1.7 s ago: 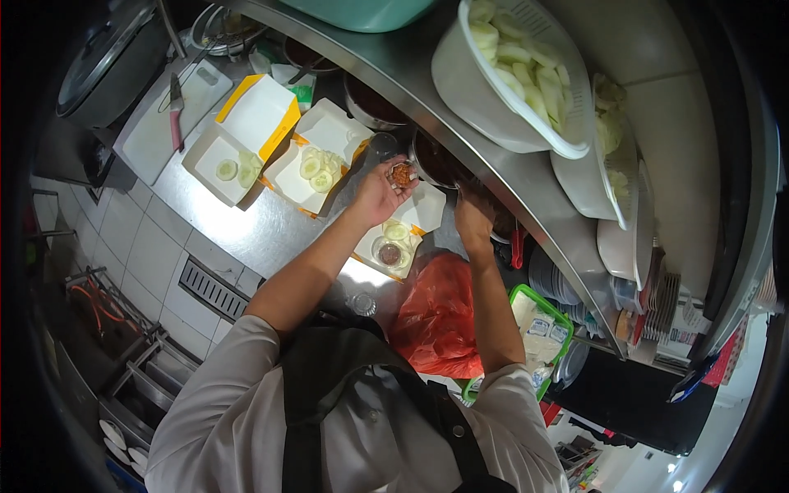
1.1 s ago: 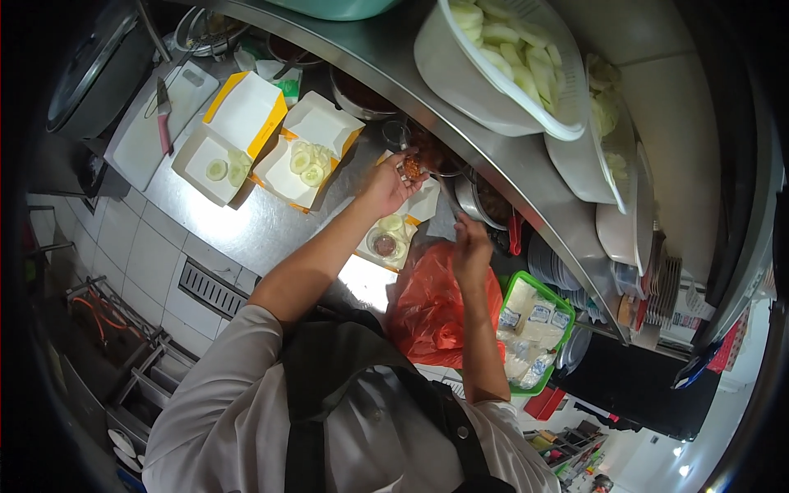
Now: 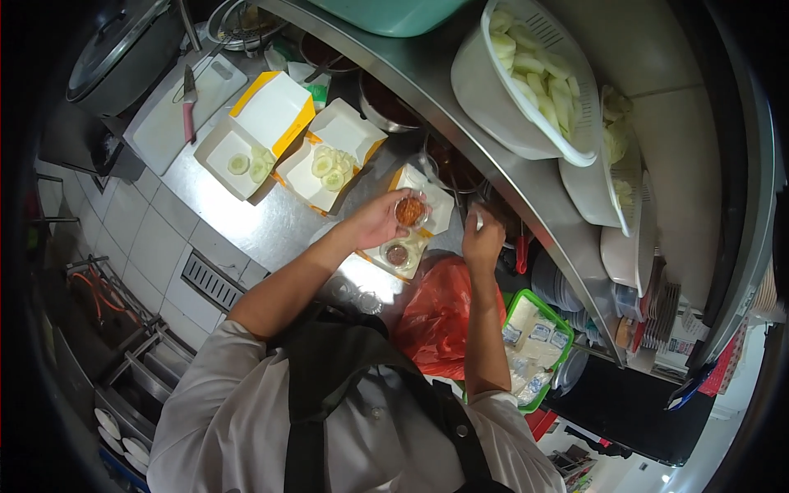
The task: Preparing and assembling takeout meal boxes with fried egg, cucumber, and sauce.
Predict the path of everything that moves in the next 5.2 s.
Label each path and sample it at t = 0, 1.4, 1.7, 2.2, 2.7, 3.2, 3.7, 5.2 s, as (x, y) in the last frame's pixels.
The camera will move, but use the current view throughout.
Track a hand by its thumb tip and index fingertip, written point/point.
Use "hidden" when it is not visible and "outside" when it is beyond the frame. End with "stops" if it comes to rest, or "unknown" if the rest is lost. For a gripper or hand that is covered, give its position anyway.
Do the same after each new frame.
clear plastic sauce cup with hinged lid: (411, 212) (412, 185) (419, 188) (412, 197) (365, 243) (314, 255) (313, 259) (314, 185)
small metal sauce ladle: (456, 192) (464, 203) (437, 218) (461, 197) (448, 210) stops
left hand: (403, 189)/(421, 195) (407, 168)/(418, 176) (416, 168)/(429, 175) (407, 180)/(421, 188) (357, 222)/(375, 234) (304, 241)/(301, 241) (306, 250)/(306, 250) (315, 182)/(310, 175)
right hand: (467, 213)/(470, 203) (463, 234)/(463, 226) (436, 262)/(446, 241) (463, 219)/(460, 213) (384, 238)/(378, 237) (322, 258)/(320, 246) (318, 257)/(320, 252) (372, 301)/(381, 289)

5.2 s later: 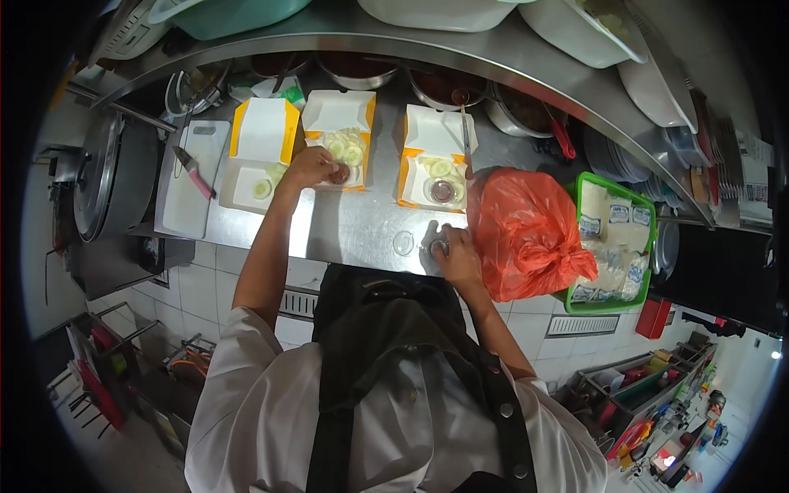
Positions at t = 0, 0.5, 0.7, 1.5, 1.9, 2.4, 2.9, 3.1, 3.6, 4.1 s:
clear plastic sauce cup with hinged lid: (438, 248) (419, 230) (364, 221) (381, 161) (385, 154) (398, 142) (399, 142) (404, 134) (414, 130) (409, 126)
small metal sauce ladle: (465, 129) (465, 129) (465, 129) (464, 108) (470, 109) (477, 109) (482, 111) (487, 120) (439, 141) (479, 115)
left hand: (336, 170)/(329, 167) (349, 178)/(340, 165) (360, 212)/(370, 196) (391, 168)/(387, 182) (388, 162)/(382, 170) (406, 148)/(399, 149) (405, 148)/(405, 130) (399, 128)/(407, 122) (404, 126)/(415, 117) (400, 124)/(413, 115)
right hand: (438, 250)/(442, 235) (423, 230)/(420, 222) (393, 233)/(390, 221) (467, 129)/(469, 126) (468, 89)/(464, 75) (478, 108)/(473, 107) (481, 113)/(478, 107) (488, 126)/(484, 115) (467, 167)/(458, 152) (493, 136)/(483, 129)

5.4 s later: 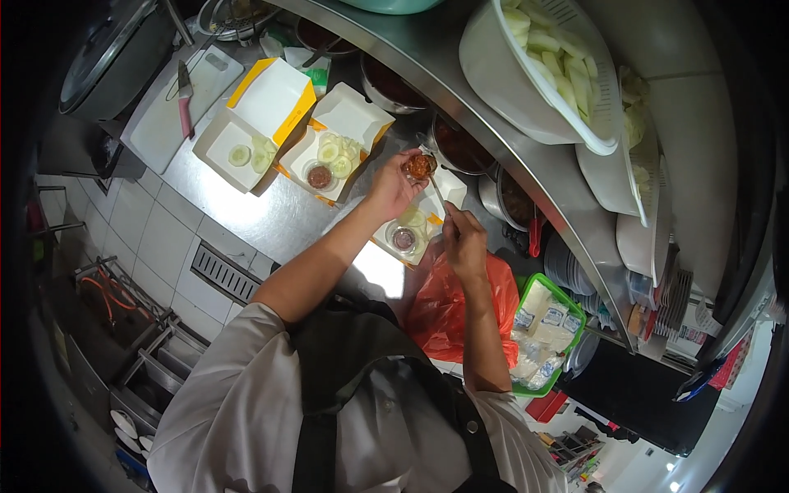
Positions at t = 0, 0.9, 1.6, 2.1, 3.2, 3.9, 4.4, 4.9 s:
clear plastic sauce cup with hinged lid: (417, 169) (410, 172) (364, 237) (333, 252) (333, 258) (320, 247) (253, 173) (241, 174)
small metal sauce ladle: (435, 189) (436, 195) (475, 185) stops
yellow and white takeout box: (254, 124) (254, 124) (254, 124) (254, 124) (254, 124) (254, 124) (266, 130) (269, 132)
left hand: (406, 155)/(418, 153) (401, 156)/(414, 153) (358, 217)/(377, 214) (321, 238)/(322, 234) (328, 252)/(326, 245) (307, 244)/(310, 235) (249, 164)/(260, 147) (253, 157)/(259, 143)
right hand: (450, 219)/(449, 204) (446, 224)/(443, 212) (431, 218)/(430, 205) (349, 253)/(347, 237) (340, 264)/(344, 247) (323, 243)/(330, 242) (267, 174)/(273, 167) (246, 183)/(258, 170)

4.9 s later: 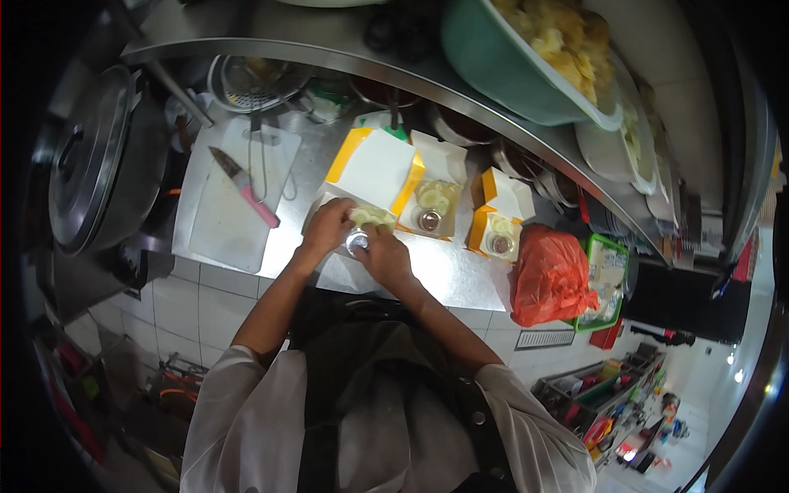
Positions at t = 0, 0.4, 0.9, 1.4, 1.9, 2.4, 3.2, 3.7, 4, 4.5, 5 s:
yellow and white takeout box: (434, 187) (434, 187) (434, 187) (434, 187) (443, 218) (440, 224) stops
yellow and white takeout box: (499, 214) (499, 214) (499, 214) (499, 214) (486, 232) (493, 239) stops
left hand: (351, 221)/(353, 207) (349, 220)/(350, 206) (398, 255)/(401, 249) (400, 265)/(393, 236) (411, 276)/(409, 261) (352, 261)/(348, 244) (289, 266)/(291, 258) (305, 388)/(302, 386) (262, 360)/(259, 357) (186, 359)/(181, 354) (164, 365)/(170, 360)
right hand: (360, 248)/(367, 232) (364, 247)/(370, 228) (416, 315)/(408, 313) (480, 272)/(481, 250) (471, 282)/(472, 279) (359, 237)/(355, 226) (323, 210)/(311, 204) (282, 296)/(270, 295) (296, 303)/(297, 303) (208, 288)/(214, 286) (157, 281)/(164, 278)

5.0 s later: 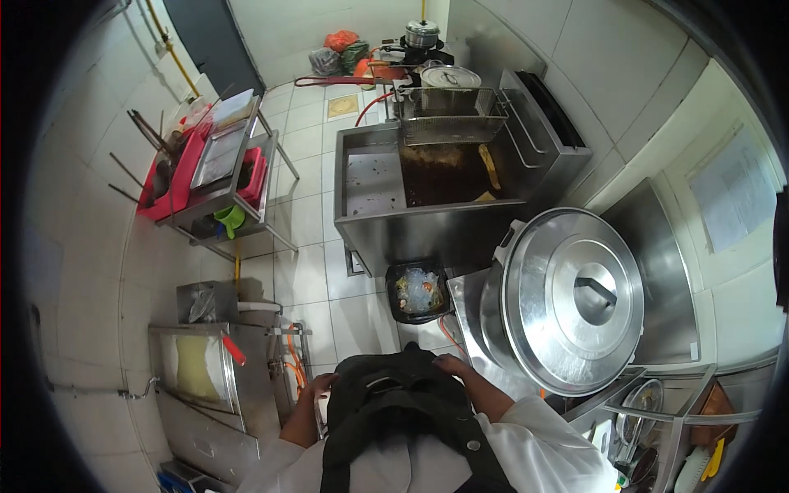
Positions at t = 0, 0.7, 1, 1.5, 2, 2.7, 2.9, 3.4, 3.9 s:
left hand: (338, 379)/(341, 378) (361, 317)/(366, 317) (348, 315)/(352, 314) (365, 310)/(368, 311) (486, 406)/(509, 391) (383, 361)/(385, 365) (390, 352)/(397, 355) (356, 324)/(372, 317) (357, 330)/(364, 328)
right hand: (432, 362)/(434, 362) (423, 394)/(425, 391) (415, 387)/(416, 389) (419, 400)/(419, 398) (495, 389)/(483, 370) (415, 410)/(417, 410) (447, 405)/(445, 403) (536, 428)/(536, 421) (594, 468)/(607, 464)

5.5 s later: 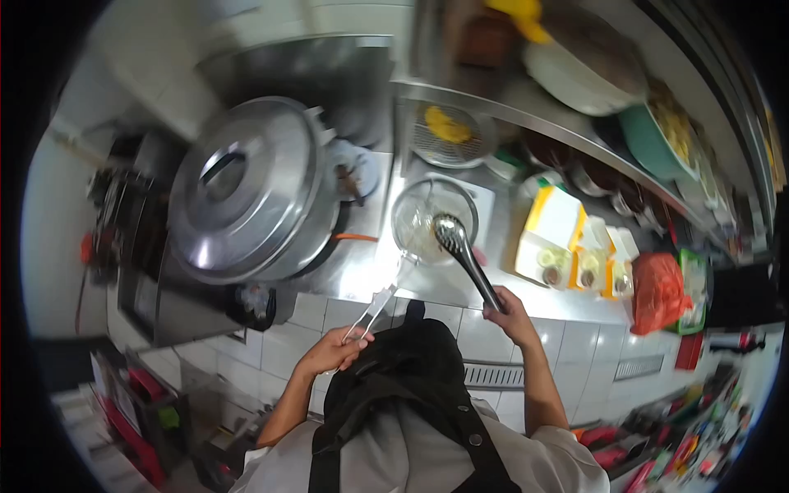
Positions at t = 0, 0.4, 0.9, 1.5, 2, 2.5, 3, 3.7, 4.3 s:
wire mesh strainer with long handle: (433, 223) (251, 361) (161, 403) (123, 349) (115, 322) (106, 327) (102, 314) (103, 294) (105, 300)
metal tongs with perforated tips: (467, 260) (289, 362) (157, 336) (191, 310) (157, 332) (148, 356) (149, 355) (154, 346) (160, 310)
left hand: (367, 342)/(372, 338) (298, 438)/(305, 431) (221, 437)/(224, 432) (162, 390)/(166, 387) (150, 365)/(153, 365) (138, 359)/(143, 358) (142, 357)/(146, 357) (145, 346)/(149, 345) (139, 339)/(146, 336)
right hand: (482, 310)/(485, 293) (339, 379)/(326, 367) (180, 346)/(176, 334) (214, 315)/(196, 299) (174, 354)/(177, 338) (162, 369)/(164, 354) (164, 367)/(165, 351) (172, 358)/(173, 340) (181, 331)/(182, 312)

